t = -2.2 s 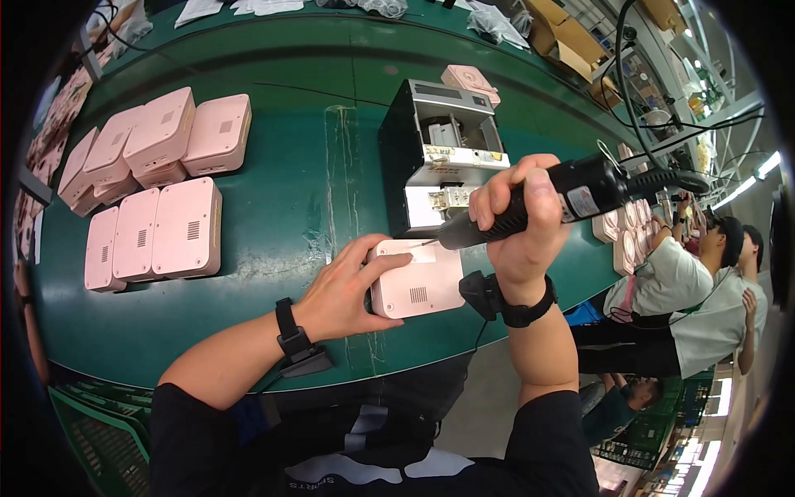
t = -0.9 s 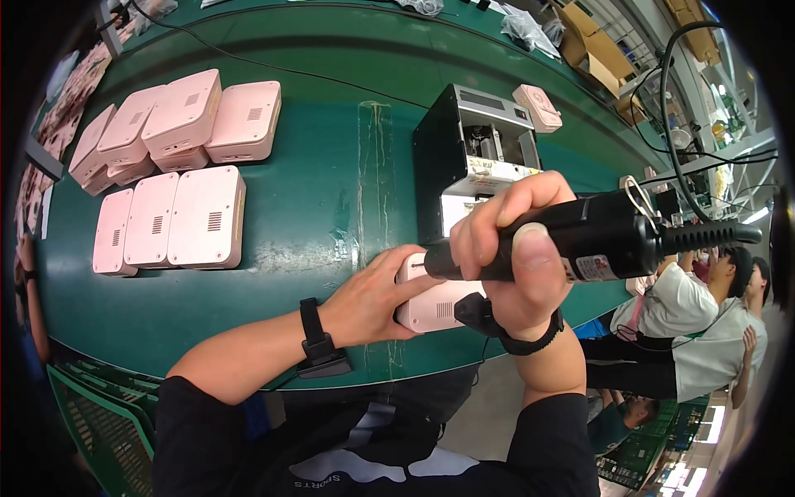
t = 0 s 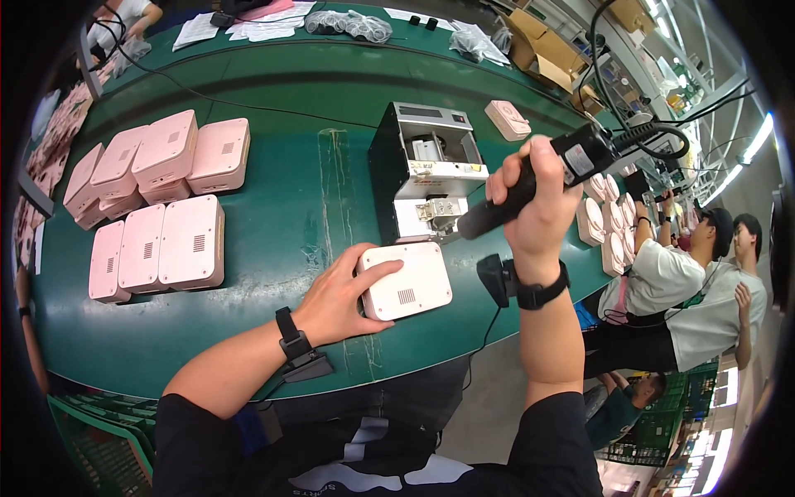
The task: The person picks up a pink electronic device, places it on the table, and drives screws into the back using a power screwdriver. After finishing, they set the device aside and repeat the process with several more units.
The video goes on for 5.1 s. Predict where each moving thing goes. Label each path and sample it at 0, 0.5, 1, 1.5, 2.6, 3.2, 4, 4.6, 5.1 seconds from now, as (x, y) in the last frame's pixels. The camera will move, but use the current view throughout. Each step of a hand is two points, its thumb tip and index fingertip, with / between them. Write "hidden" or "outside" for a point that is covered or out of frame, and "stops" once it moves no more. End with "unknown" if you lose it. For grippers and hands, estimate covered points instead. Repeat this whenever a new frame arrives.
right hand: (548, 146)/(528, 150) (574, 231)/(544, 226) (572, 250)/(542, 242) (573, 243)/(543, 238) (584, 293)/(542, 253) (552, 302)/(520, 265) (587, 221)/(544, 210) (505, 374)/(480, 289) (493, 312)/(468, 265)

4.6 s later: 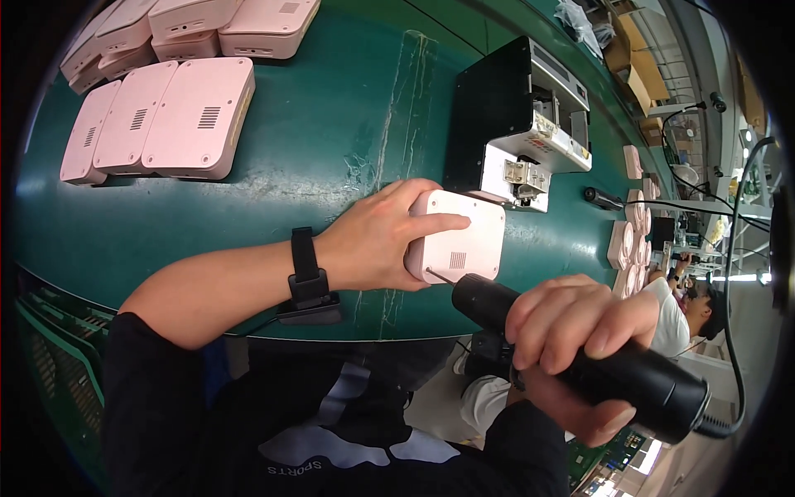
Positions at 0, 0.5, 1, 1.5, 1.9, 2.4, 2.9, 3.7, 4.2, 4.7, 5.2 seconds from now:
left hand: (421, 273)/(466, 222) (424, 273)/(466, 221) (388, 326)/(434, 268) (319, 206)/(332, 237) (408, 110)/(387, 85) (227, 157)/(219, 85) (390, 307)/(455, 281) (416, 291)/(463, 231) (410, 285)/(463, 229) stops
right hand: (618, 436)/(616, 327) (645, 375)/(606, 290) (676, 448)/(676, 391) (606, 271)/(608, 266) (600, 252)/(600, 249) (623, 282)/(614, 271) (624, 268)/(616, 259) (691, 192)/(675, 183) (672, 230)/(657, 216) (650, 237)/(634, 225) (680, 227)/(664, 211)

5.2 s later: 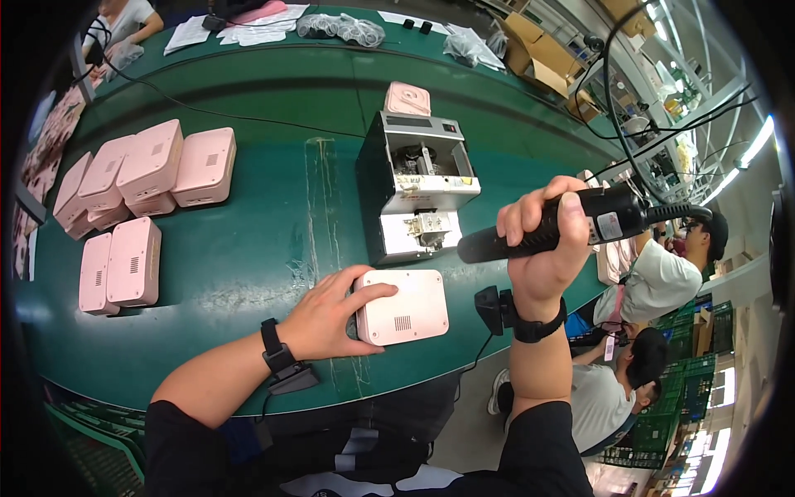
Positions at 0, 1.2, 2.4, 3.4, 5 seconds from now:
right hand: (568, 195)/(547, 191) (546, 220)/(512, 210) (529, 209)/(509, 203) (496, 231)/(459, 208) (590, 267)/(558, 254)

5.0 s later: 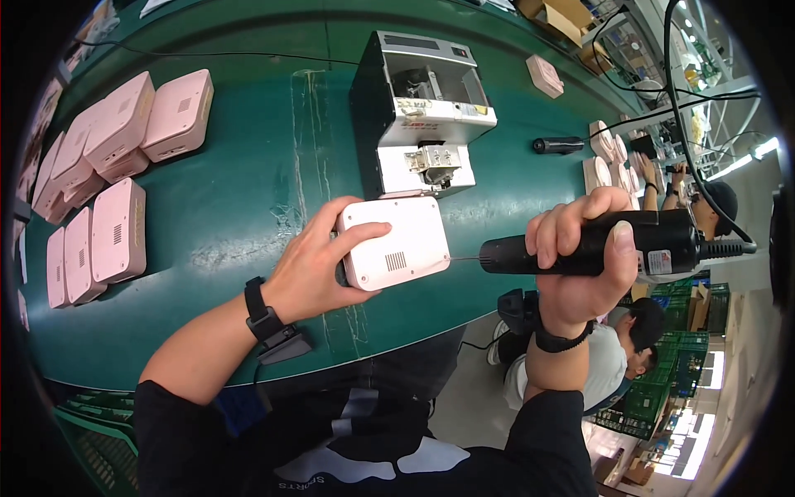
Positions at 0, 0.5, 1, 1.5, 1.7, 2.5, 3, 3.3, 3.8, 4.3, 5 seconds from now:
left hand: (368, 289)/(386, 230) (364, 290)/(388, 229) (369, 292)/(388, 232) (370, 288)/(388, 226) (370, 290)/(389, 231) (370, 289)/(389, 229) (375, 292)/(386, 227) (380, 292)/(390, 229) (384, 288)/(391, 232) (381, 327)/(408, 263) (282, 147)/(334, 159)
right hand: (631, 229)/(593, 208) (604, 248)/(569, 226) (619, 121)/(581, 110) (639, 262)/(585, 221) (635, 296)/(582, 244) (651, 172)/(601, 148) (641, 212)/(580, 188) (584, 450)/(549, 282) (490, 425)/(475, 301) (716, 303)/(690, 264) (595, 221)/(584, 227)

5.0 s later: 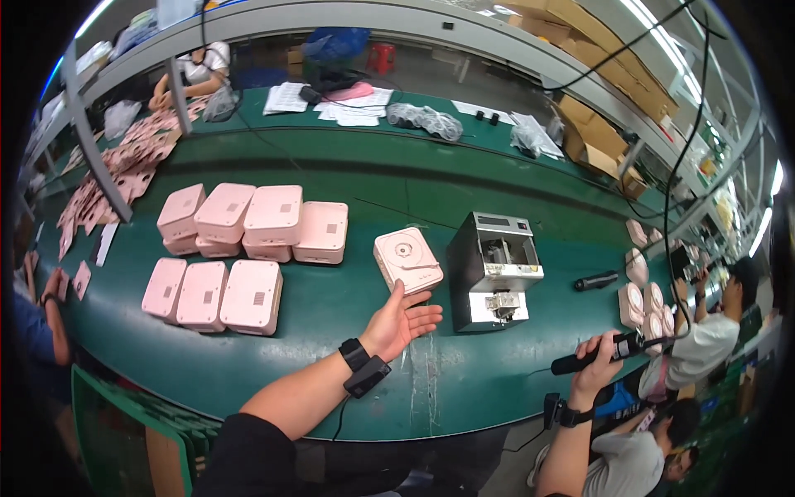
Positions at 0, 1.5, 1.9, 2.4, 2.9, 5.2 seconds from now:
left hand: (397, 280)/(428, 295) (377, 171)/(370, 165) (382, 184)/(377, 175) (379, 204)/(365, 197) (335, 280)/(332, 241) outside
right hand: (611, 332)/(604, 338) (614, 361)/(610, 358) (617, 351)/(612, 348) (620, 346)/(614, 343) (583, 307)/(584, 300) (587, 284)/(582, 283)

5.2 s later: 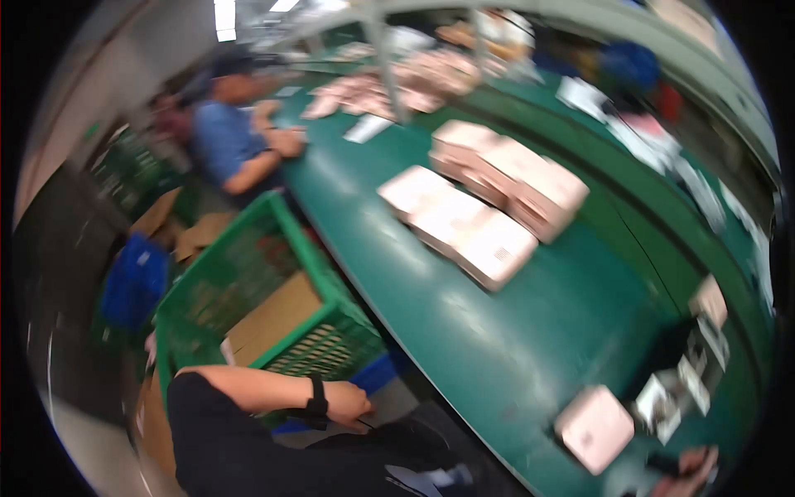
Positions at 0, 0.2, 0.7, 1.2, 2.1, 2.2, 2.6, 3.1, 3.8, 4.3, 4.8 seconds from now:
left hand: (363, 433)/(362, 415) (489, 441)/(509, 408) (546, 449)/(604, 413) (552, 440)/(605, 407) (552, 439)/(608, 411) (551, 439)/(606, 415) (548, 438)/(602, 419) (551, 440)/(604, 419) (552, 439)/(604, 418) (562, 457)/(614, 440) (569, 459)/(619, 442)

